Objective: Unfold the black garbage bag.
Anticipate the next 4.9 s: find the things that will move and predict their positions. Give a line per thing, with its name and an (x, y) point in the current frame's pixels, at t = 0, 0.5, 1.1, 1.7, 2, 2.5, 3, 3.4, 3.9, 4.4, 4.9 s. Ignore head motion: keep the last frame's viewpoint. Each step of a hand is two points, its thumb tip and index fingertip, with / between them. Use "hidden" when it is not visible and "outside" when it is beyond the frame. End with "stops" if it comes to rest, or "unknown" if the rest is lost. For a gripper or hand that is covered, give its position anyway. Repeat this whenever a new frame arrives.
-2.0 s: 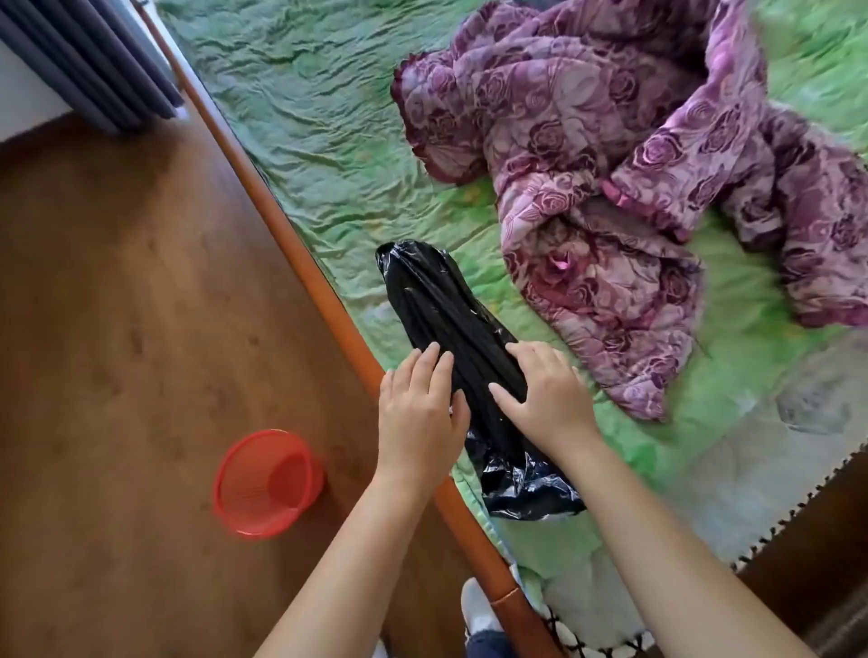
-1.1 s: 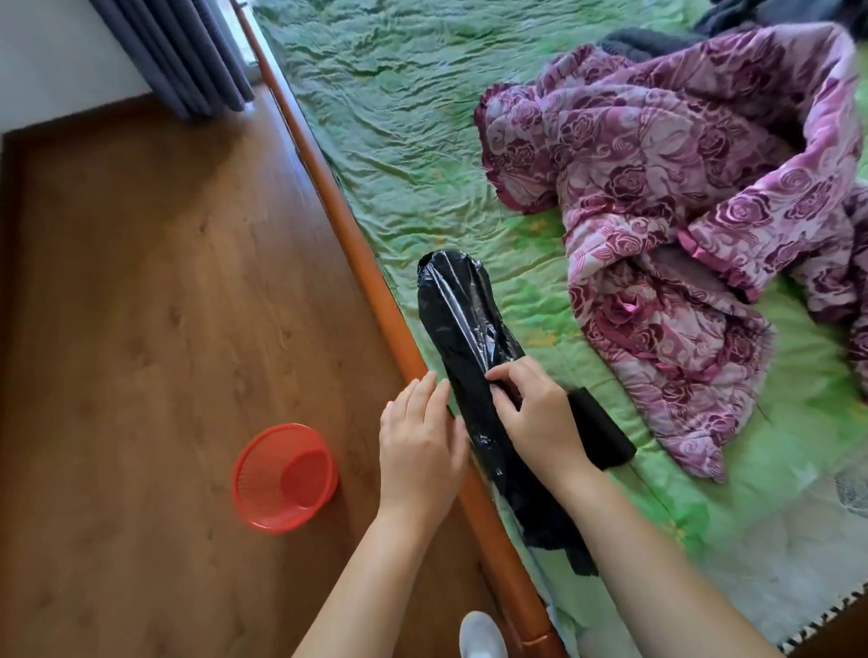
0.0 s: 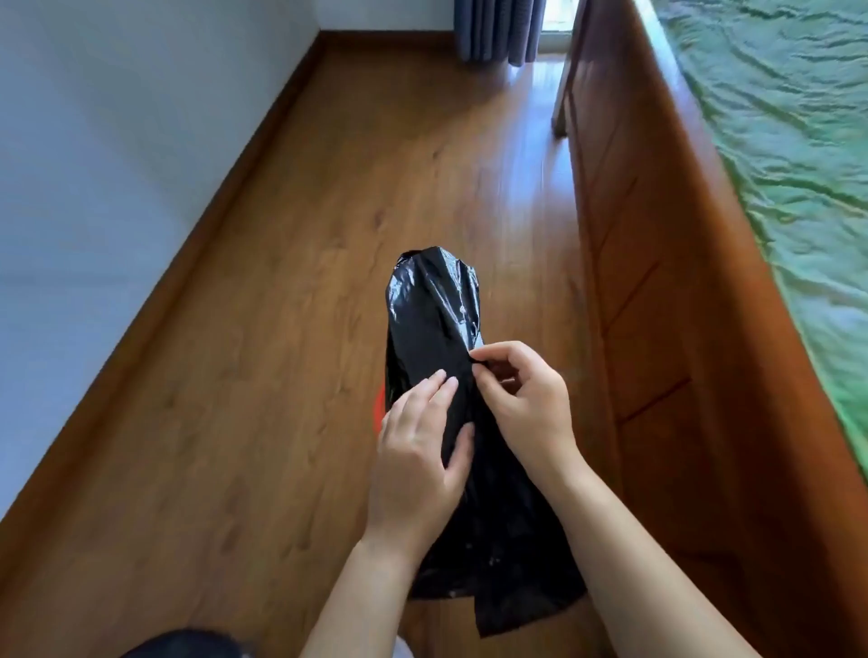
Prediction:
black garbage bag: (472, 441) (453, 450) (451, 553) (407, 560) (419, 583) (456, 592) (479, 624) (467, 599) (467, 592) (466, 522) (433, 444)
left hand: (468, 427)/(455, 376) (443, 416)/(443, 397) (428, 426)/(430, 437) (379, 437)/(385, 448) (450, 504)/(431, 469) (408, 494)/(415, 506) (429, 521)/(417, 537) (397, 512)/(415, 545) (438, 538)/(419, 541) (405, 469)/(409, 458) (423, 430)/(413, 427)
right hand: (476, 368)/(469, 357) (444, 376)/(437, 371) (452, 511)/(445, 447) (438, 490)/(413, 485) (440, 475)/(418, 478) (438, 475)/(443, 494) (437, 564)/(436, 532) (454, 494)/(461, 509) (454, 533)/(456, 514) (495, 437)/(484, 431) (475, 397)/(465, 392)

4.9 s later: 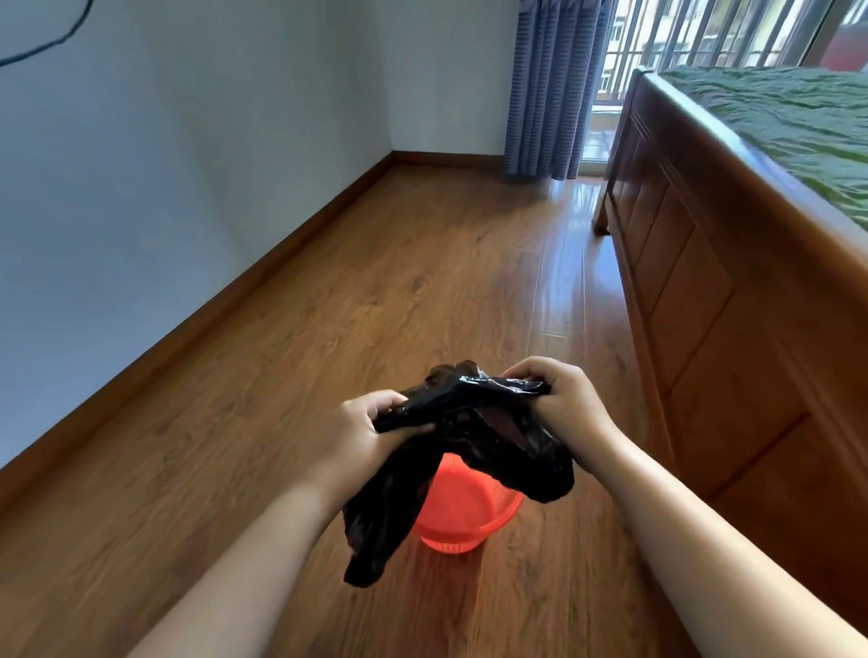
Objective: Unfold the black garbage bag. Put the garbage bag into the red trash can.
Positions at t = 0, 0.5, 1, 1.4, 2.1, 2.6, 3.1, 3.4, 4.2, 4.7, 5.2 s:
black garbage bag: (448, 434) (440, 495) (439, 533) (449, 493) (456, 473) (449, 470) (458, 487) (470, 506) (470, 493) (460, 488) (468, 493)
red mesh trash can: (461, 491) (461, 491) (461, 491) (461, 491) (461, 491) (448, 437) (453, 470) (457, 492) (452, 489) (451, 479) (457, 483)
left hand: (436, 424)/(424, 419) (414, 475)/(416, 478) (393, 466)/(415, 514) (425, 418)/(420, 427) (415, 421)/(405, 428) (397, 417)/(398, 424) (400, 469)/(397, 471) (400, 485)/(399, 497) (392, 470)/(392, 477) (413, 457)/(423, 436) (410, 462)/(420, 432)
right hand: (508, 400)/(497, 386) (480, 474)/(476, 468) (519, 492)/(532, 508) (492, 414)/(490, 408) (471, 353)/(459, 353) (440, 496)/(445, 433) (470, 482)/(455, 439) (426, 548)/(418, 482) (420, 518)/(423, 447) (419, 501)/(431, 429) (463, 461)/(473, 415)

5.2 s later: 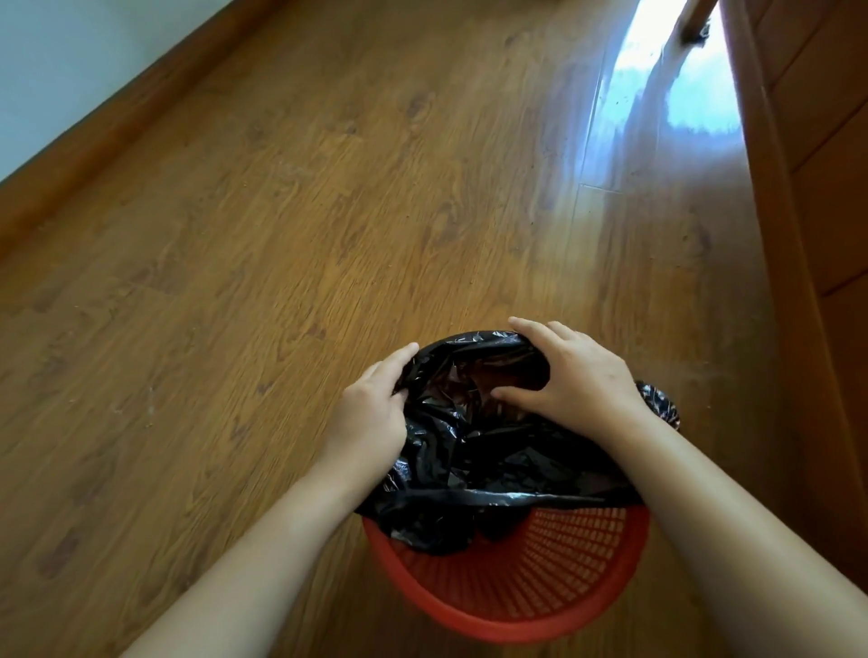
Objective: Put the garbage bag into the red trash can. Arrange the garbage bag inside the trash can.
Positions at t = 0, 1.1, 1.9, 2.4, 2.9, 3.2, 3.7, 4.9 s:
black garbage bag: (495, 437) (460, 409) (482, 393) (495, 418) (523, 451) (507, 495) (514, 501) (521, 519)
red mesh trash can: (506, 486) (462, 413) (482, 395) (498, 413) (526, 450) (510, 496) (514, 508) (522, 525)
left hand: (400, 383)/(418, 335) (474, 565)/(454, 429) (413, 459)/(381, 385) (369, 393)/(361, 359) (386, 394)/(394, 339) (392, 413)/(404, 360) (390, 424)/(406, 371) (394, 421)/(413, 368)
right hand: (489, 386)/(509, 309) (506, 430)/(556, 344) (464, 523)/(479, 470) (441, 511)/(441, 460) (414, 560)/(408, 463) (460, 512)/(453, 425) (452, 529)/(455, 436) (400, 553)/(415, 530)

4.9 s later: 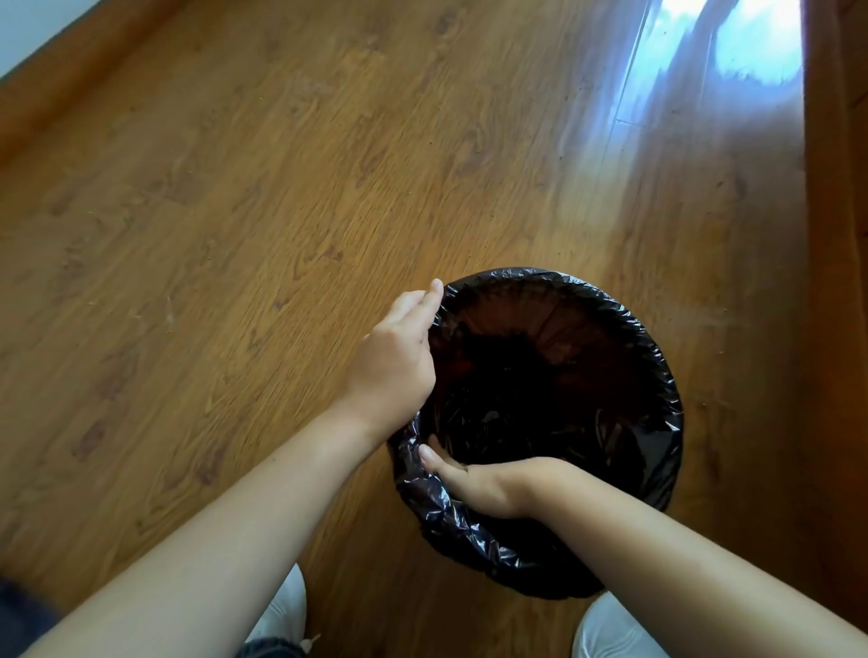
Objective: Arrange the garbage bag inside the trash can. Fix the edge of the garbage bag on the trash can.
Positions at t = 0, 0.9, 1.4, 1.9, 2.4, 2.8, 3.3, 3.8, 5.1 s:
black garbage bag: (534, 426) (485, 464) (485, 416) (494, 407) (474, 364) (500, 312) (540, 297) (534, 291) (536, 291)
red mesh trash can: (537, 426) (487, 461) (488, 416) (497, 407) (477, 364) (500, 312) (540, 300) stops
left hand: (417, 324)/(439, 273) (411, 310)/(457, 274) (401, 289)/(437, 244) (392, 290)/(419, 247) (355, 299)/(366, 254) (373, 293)/(364, 251) (459, 323)/(433, 267) (521, 398)/(503, 385) (509, 399)/(509, 383)
right hand: (415, 450)/(427, 439) (485, 418)/(460, 376) (443, 491)/(456, 444) (385, 458)/(394, 422) (533, 386)/(537, 322) (552, 355)/(553, 298) (533, 397)/(535, 347) (525, 402)/(550, 388) (526, 405)/(534, 385)

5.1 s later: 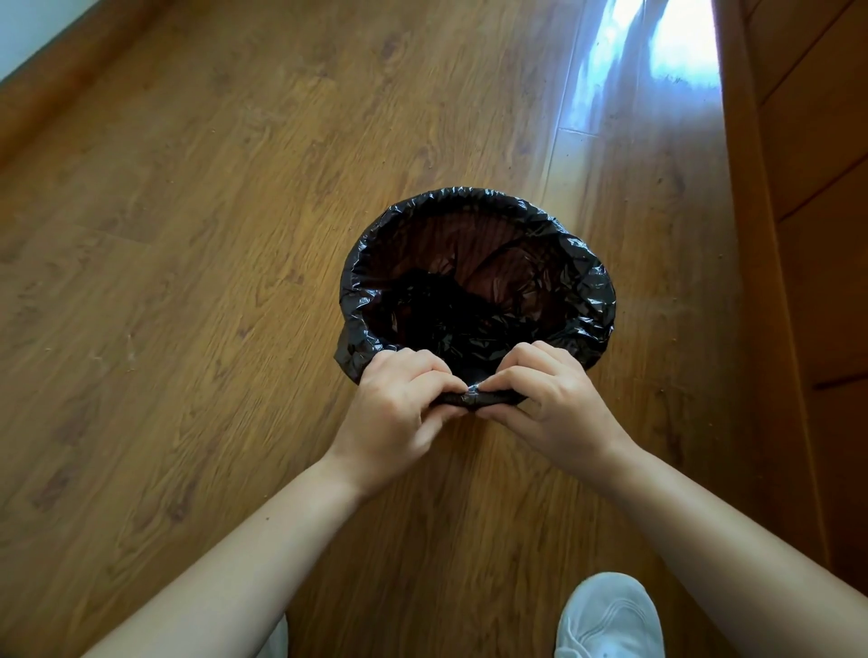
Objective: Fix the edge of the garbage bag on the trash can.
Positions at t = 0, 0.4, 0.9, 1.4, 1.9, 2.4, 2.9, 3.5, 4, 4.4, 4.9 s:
black garbage bag: (477, 298) (476, 296) (482, 295) (470, 292) (456, 290) (450, 284) (458, 282) (454, 281) (448, 286) (441, 290) (452, 284)
red mesh trash can: (479, 301) (477, 299) (484, 298) (474, 295) (461, 292) (456, 287) (462, 285) (458, 283) (452, 288) (445, 291) (455, 286)
left hand: (461, 404)/(460, 389) (463, 407)/(459, 392) (450, 422)/(449, 372) (437, 394)/(444, 384) (410, 394)/(416, 371) (427, 389)/(428, 377) (432, 388)/(440, 372) (445, 388)/(440, 374) (414, 394)/(419, 373) (439, 392)/(438, 384) (427, 406)/(434, 375)
right hand: (479, 409)/(485, 388) (501, 410)/(474, 377) (516, 385)/(498, 366) (483, 388)/(481, 371) (477, 398)/(477, 376) (491, 386)/(490, 365) (469, 385)/(475, 371) (476, 379)/(476, 369) (475, 382)/(479, 369) (466, 400)/(472, 374) (482, 380)/(485, 374)

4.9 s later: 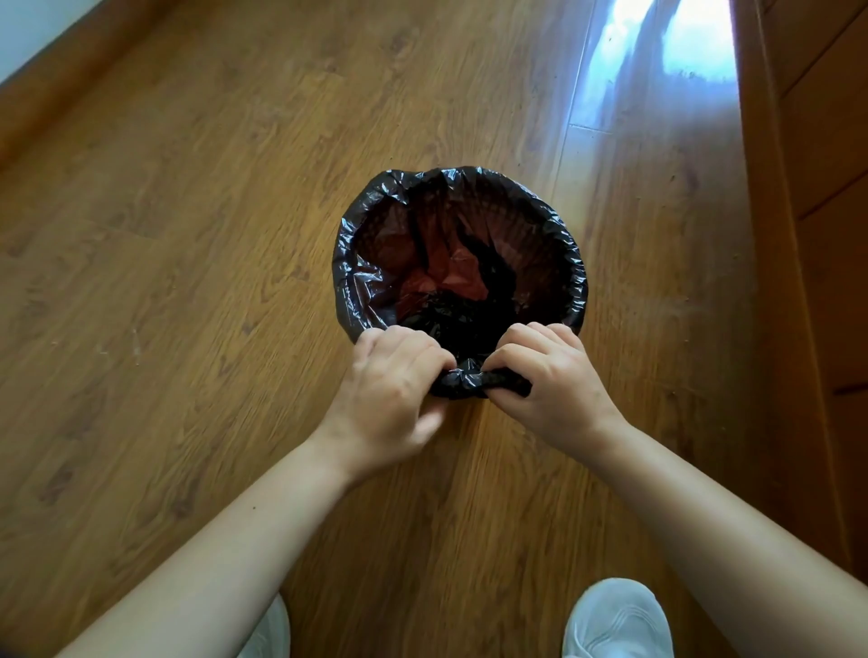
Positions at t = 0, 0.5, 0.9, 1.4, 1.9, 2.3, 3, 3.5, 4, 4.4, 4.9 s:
black garbage bag: (461, 281) (451, 283) (451, 282) (445, 277) (442, 275) (448, 278) (459, 279) (462, 276) (477, 280) stops
red mesh trash can: (464, 284) (453, 285) (453, 286) (446, 281) (443, 279) (449, 281) (459, 281) (464, 278) (475, 283) stops
left hand: (434, 405)/(441, 374) (406, 386)/(429, 376) (438, 393)/(446, 383) (418, 394)/(424, 367) (399, 382)/(423, 371) (444, 402)/(438, 368) (431, 389)/(431, 361) (416, 379)/(433, 360) (433, 378)/(440, 365) (449, 378)/(452, 361) (453, 389)/(452, 367)
right hand: (490, 380)/(494, 373) (497, 382)/(494, 361) (470, 386)/(478, 379) (479, 376)/(485, 368) (480, 384)/(485, 361) (457, 392)/(470, 374) (468, 391)/(474, 371) (486, 387)/(492, 363) (506, 386)/(505, 355) (475, 383)/(480, 361) (467, 390)/(473, 370)

